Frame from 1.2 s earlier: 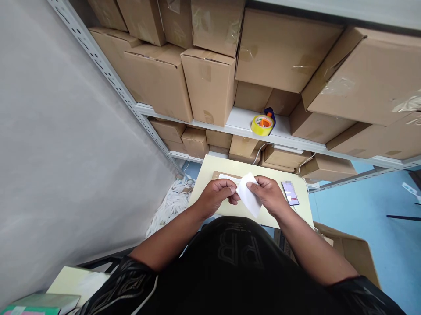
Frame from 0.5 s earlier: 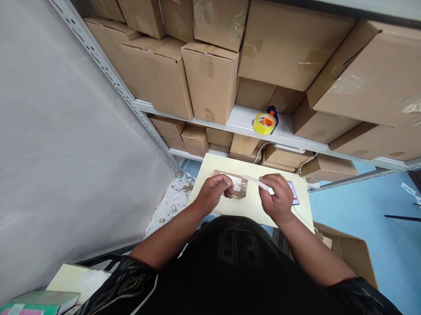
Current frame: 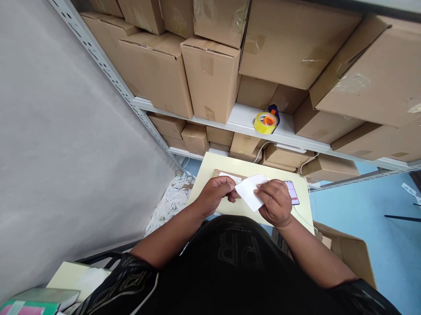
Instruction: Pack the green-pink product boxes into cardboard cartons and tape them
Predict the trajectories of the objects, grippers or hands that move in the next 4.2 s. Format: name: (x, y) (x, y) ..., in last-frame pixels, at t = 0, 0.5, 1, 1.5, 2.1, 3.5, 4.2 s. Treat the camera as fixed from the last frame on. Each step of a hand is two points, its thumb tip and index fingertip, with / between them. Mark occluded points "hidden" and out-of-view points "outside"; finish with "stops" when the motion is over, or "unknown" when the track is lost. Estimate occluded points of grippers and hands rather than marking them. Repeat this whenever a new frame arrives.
white shipping label: (251, 192) (251, 189) (250, 188) (229, 177) (233, 189) (232, 190) (232, 183)
left hand: (236, 186)/(235, 190) (237, 184)/(236, 189) (239, 179)/(237, 184) (241, 191)/(240, 197) (203, 191)/(203, 194) (223, 183)/(223, 186) (221, 179)/(221, 184)
right hand: (258, 196)/(252, 194) (259, 194)/(253, 191) (255, 195)/(249, 190) (245, 191)/(240, 188) (240, 182)/(241, 189) (242, 205)/(239, 201) (246, 181)/(245, 190)

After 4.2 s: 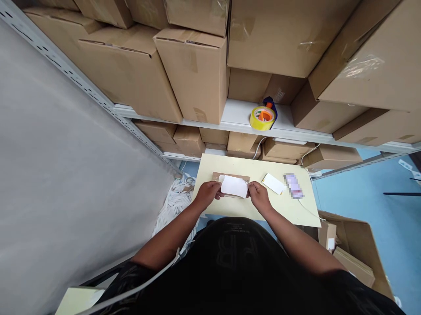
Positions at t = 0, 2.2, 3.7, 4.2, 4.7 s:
white shipping label: (234, 186) (293, 200) (365, 249) stops
small taped cardboard parcel: (231, 184) (301, 203) (352, 244) stops
left hand: (222, 184)/(223, 189) (308, 208)/(299, 197) (363, 232)/(353, 228) (311, 232)/(304, 227) (253, 245)/(250, 238)
right hand: (249, 183)/(248, 192) (346, 223)/(329, 215) unknown

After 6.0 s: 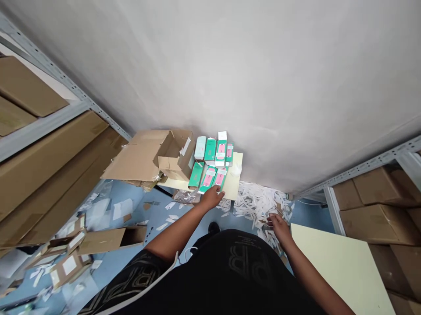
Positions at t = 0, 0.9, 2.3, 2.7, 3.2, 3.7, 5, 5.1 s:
green-pink product box: (221, 150) (224, 143) (309, 240) outside outside (389, 314) outside outside
left hand: (224, 192)/(221, 189) (228, 159)/(220, 148) (268, 207)/(267, 208) (310, 273)/(304, 268) outside (362, 289)/(378, 300) (363, 305)/(359, 301) (373, 311)/(366, 304)
right hand: (270, 214)/(267, 216) (258, 183)/(257, 186) (310, 238)/(307, 237) (348, 307)/outside (337, 301)/(356, 312) (362, 309)/outside (334, 298)/outside (333, 297)/(361, 314)

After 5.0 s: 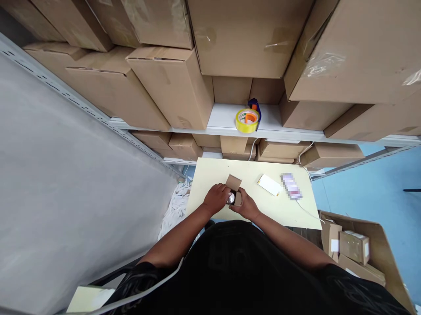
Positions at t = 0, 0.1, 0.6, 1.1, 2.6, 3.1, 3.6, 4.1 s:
green-pink product box: (234, 196) (233, 197) (232, 190) (226, 189) (224, 199) stops
white bottle with silver lid: (231, 199) (230, 198) (224, 187) (224, 183) (229, 169) (229, 168) (228, 169) (227, 173)
left hand: (229, 194)/(228, 195) (229, 192)/(227, 193) (218, 174)/(215, 175) (217, 170)/(215, 167) (229, 185)/(226, 174) (223, 178)/(228, 174) (221, 180)/(226, 175) (221, 182)/(226, 177)
right hand: (230, 207)/(236, 188) (230, 207)/(235, 189) (228, 201)/(236, 181) (223, 193)/(225, 175) (232, 165)/(233, 158) (234, 160)/(234, 156) (235, 159)/(231, 159) (232, 163)/(232, 158)

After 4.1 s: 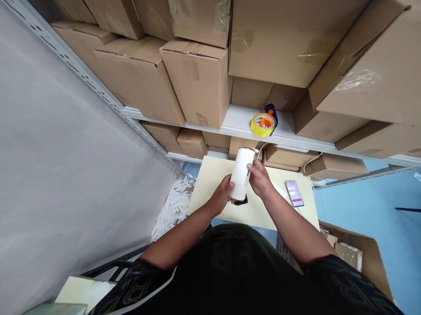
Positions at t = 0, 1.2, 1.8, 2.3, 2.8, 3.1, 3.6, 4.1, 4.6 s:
green-pink product box: (239, 200) (239, 200) (237, 191) (235, 187) (239, 192) (241, 194) (239, 196) (242, 192) (242, 192)
white bottle with silver lid: (241, 174) (244, 178) (255, 184) (247, 190) (241, 196) (241, 198) (241, 198) hidden hidden
left hand: (235, 182)/(238, 177) (238, 188)/(243, 185) (238, 201)/(239, 189) (235, 204)/(235, 184) (239, 206)/(238, 185) (234, 201)/(239, 183) (235, 198)/(237, 188) (240, 199)/(241, 195) (239, 201)/(241, 198)
right hand: (248, 164)/(247, 159) (253, 165)/(246, 162) (257, 184)/(268, 164) (245, 198)/(253, 182) (240, 204)/(241, 192) (247, 201)/(247, 190) (240, 206)/(244, 186) (239, 202)/(245, 183) (243, 201)/(246, 183)

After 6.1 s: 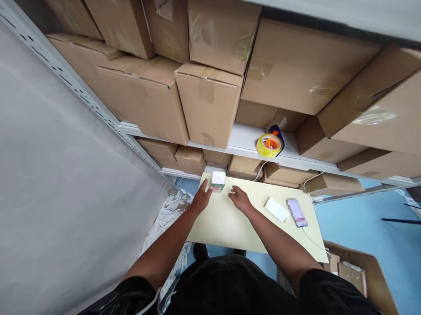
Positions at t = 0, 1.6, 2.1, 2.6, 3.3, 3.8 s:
left hand: (212, 188)/(208, 180) (193, 313)/(194, 300) outside outside unknown

